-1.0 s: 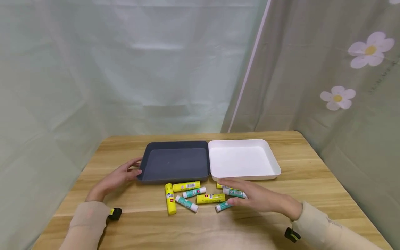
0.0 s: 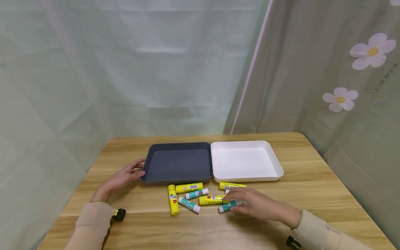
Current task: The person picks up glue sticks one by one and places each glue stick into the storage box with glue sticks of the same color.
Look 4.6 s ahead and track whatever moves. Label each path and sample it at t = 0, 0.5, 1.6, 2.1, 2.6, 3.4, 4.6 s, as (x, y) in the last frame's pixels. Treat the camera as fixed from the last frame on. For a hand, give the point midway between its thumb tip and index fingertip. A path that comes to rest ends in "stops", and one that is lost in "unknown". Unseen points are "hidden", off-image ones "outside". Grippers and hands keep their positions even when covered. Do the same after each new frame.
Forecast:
green and white glue stick: (229, 206) (230, 206) (233, 211) (234, 202) (236, 190) (235, 176) (229, 165)
right hand: (219, 207) (219, 210) (223, 214) (224, 204) (226, 192) (224, 177) (219, 165)

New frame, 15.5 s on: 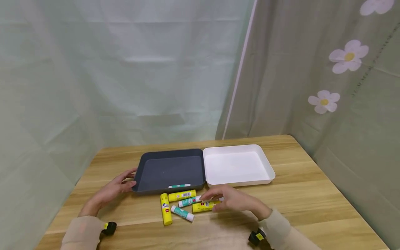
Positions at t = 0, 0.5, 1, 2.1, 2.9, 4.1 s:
yellow glue stick: (206, 206) (206, 206) (206, 206) (209, 196) (220, 182) (226, 171)
right hand: (199, 206) (196, 211) (198, 210) (201, 197) (211, 183) (218, 172)

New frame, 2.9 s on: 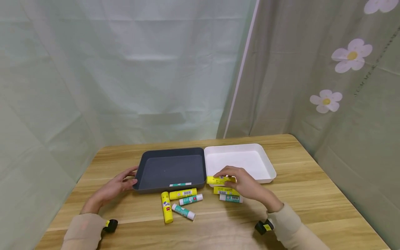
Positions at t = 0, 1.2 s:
yellow glue stick: (221, 181) (227, 170)
right hand: (212, 182) (219, 171)

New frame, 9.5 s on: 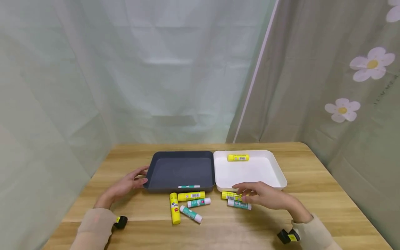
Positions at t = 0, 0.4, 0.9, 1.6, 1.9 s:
right hand: (231, 195) (230, 202) (228, 207) (225, 212) (225, 211)

